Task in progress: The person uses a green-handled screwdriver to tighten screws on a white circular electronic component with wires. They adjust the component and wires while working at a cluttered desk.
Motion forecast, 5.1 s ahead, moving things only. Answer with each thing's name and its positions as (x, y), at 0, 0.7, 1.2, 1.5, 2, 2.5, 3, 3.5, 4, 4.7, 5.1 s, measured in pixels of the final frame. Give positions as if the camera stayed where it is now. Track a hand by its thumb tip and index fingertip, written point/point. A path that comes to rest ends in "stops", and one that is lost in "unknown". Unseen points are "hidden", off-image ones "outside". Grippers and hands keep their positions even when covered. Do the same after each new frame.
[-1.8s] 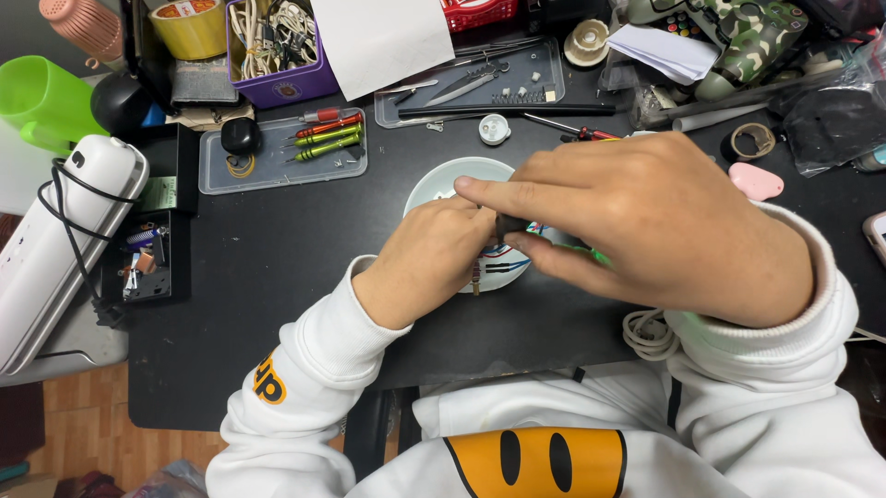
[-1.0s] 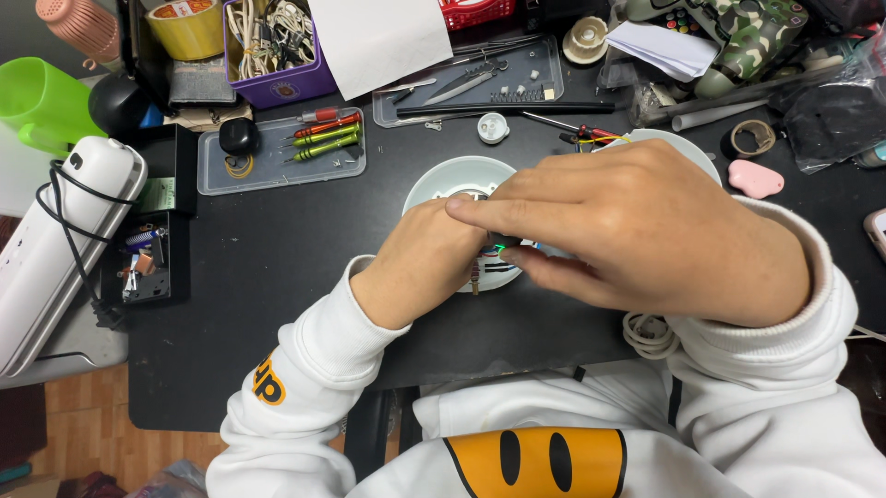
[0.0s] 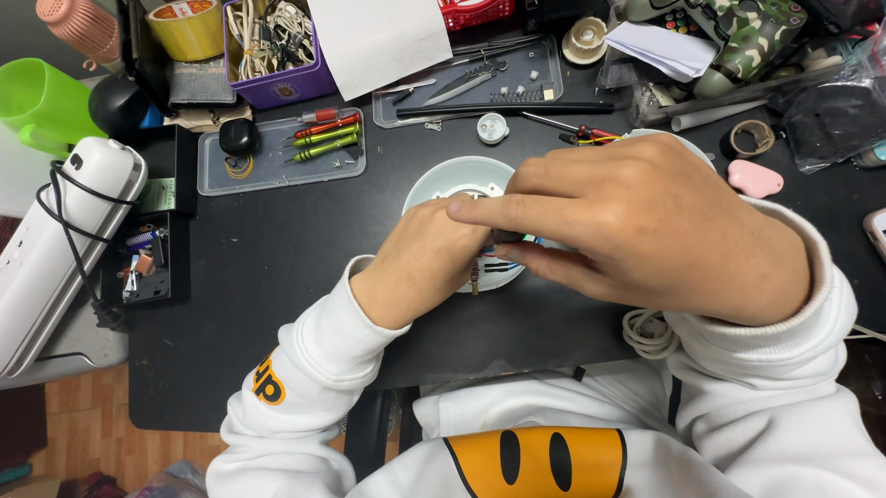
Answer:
right hand: (518, 238)/(459, 202) (533, 236)/(462, 203) (527, 249)/(448, 207) (507, 239)/(466, 202) (529, 245)/(443, 207) (524, 236)/(467, 212) (532, 241)/(452, 206) (523, 237)/(455, 197) (500, 232)/(460, 200) (507, 244)/(458, 214) (530, 242)/(462, 208)

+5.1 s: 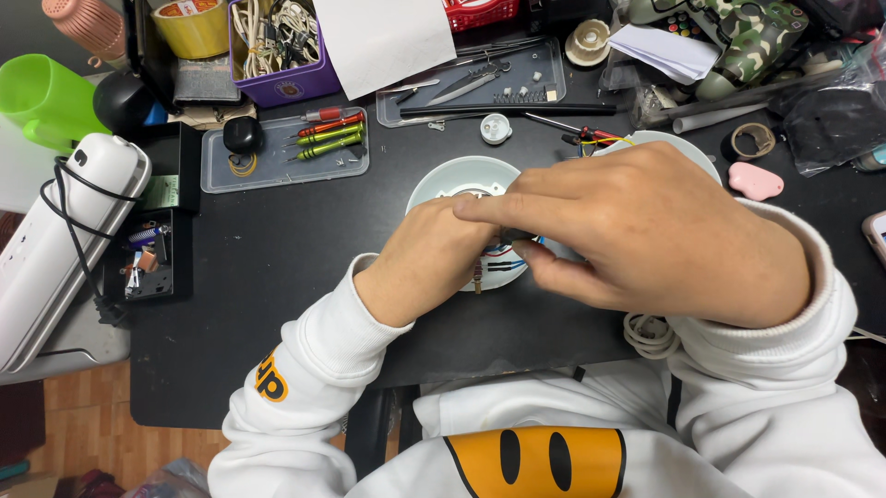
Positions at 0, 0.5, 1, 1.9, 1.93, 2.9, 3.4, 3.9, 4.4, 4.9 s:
black screwdriver with green light: (514, 235) (509, 240) (510, 239) (513, 231) (513, 232) (534, 233) (540, 230) (527, 240) (513, 251) (520, 243)
left hand: (453, 243)/(480, 237) (455, 242)/(483, 227) (463, 238)/(475, 236) (454, 246)/(471, 243) (455, 245)/(475, 241) (464, 255)/(489, 229) (488, 255)/(498, 224) (480, 248)/(486, 244) (462, 243)/(480, 245) (458, 250)/(486, 236)
right hand: (534, 241)/(467, 208) (528, 244)/(462, 210) (522, 236)/(470, 213) (533, 237)/(470, 197) (532, 235)/(468, 199) (509, 258)/(556, 208) (497, 286)/(587, 204) (482, 260)/(506, 230) (533, 247)/(484, 243) (527, 224)/(509, 224)

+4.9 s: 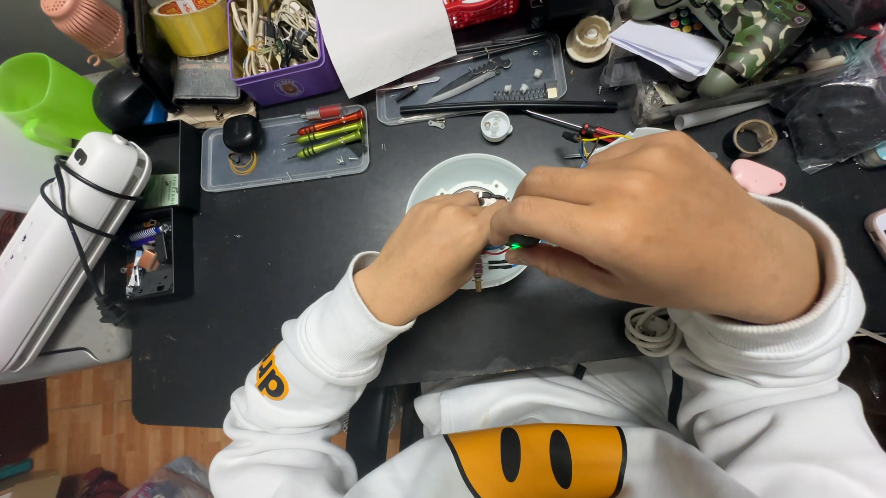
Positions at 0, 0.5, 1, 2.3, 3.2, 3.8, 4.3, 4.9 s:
black screwdriver with green light: (521, 242) (530, 234) (532, 233) (532, 226) stops
left hand: (459, 249)/(486, 235) (465, 227)/(488, 219) (292, 162)/(293, 146) (294, 176)/(271, 163) (275, 166)/(276, 164) (287, 164)/(279, 155) (401, 164)/(399, 168) (433, 192)/(442, 191)
right hand: (527, 223)/(510, 222) (531, 229)/(526, 220) (531, 236)/(525, 226) (537, 233)/(528, 214) stops

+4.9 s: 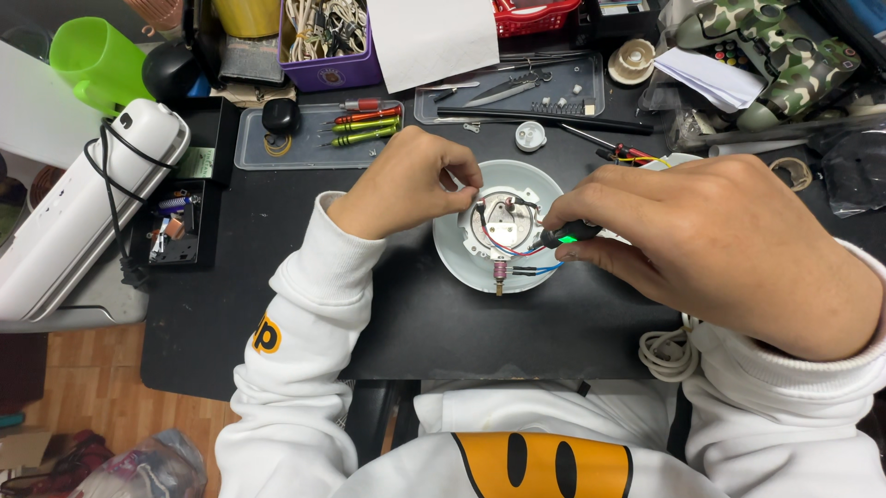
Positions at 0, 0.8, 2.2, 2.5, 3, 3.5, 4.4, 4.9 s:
black screwdriver with green light: (569, 234) (568, 233) (503, 119) (497, 131) (490, 148) (481, 151) (468, 167) (467, 170)
white circular electronic component with wires: (500, 224) (500, 224) (487, 229) (490, 234) stops
small metal screw: (478, 195) (477, 196) (471, 198) (471, 207) (467, 216) stops
left hand: (466, 193)/(476, 193) (461, 195)/(474, 193) (468, 196)/(473, 195) (469, 210)/(470, 206) (470, 219)/(466, 215) stops
right hand: (572, 243)/(566, 220) (570, 246)/(566, 219) (509, 118)/(491, 73) (501, 133)/(482, 88) (494, 151)/(466, 111) (466, 160)/(456, 114) (482, 168)/(441, 122) (494, 159)/(440, 130)

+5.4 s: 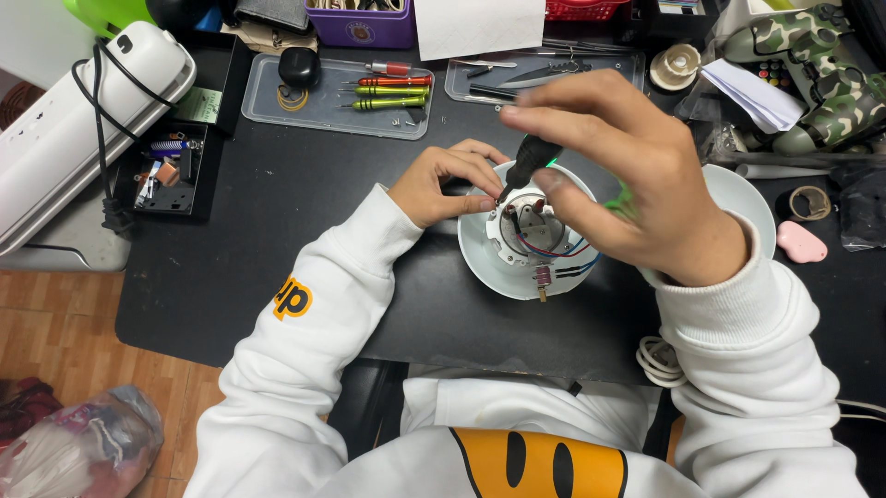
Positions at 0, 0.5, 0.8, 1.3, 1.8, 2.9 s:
right hand: (538, 161)/(511, 117) (524, 164)/(510, 120) (521, 158)/(515, 123) (521, 165)/(514, 133) (531, 162)/(521, 134) (548, 164)/(520, 127)

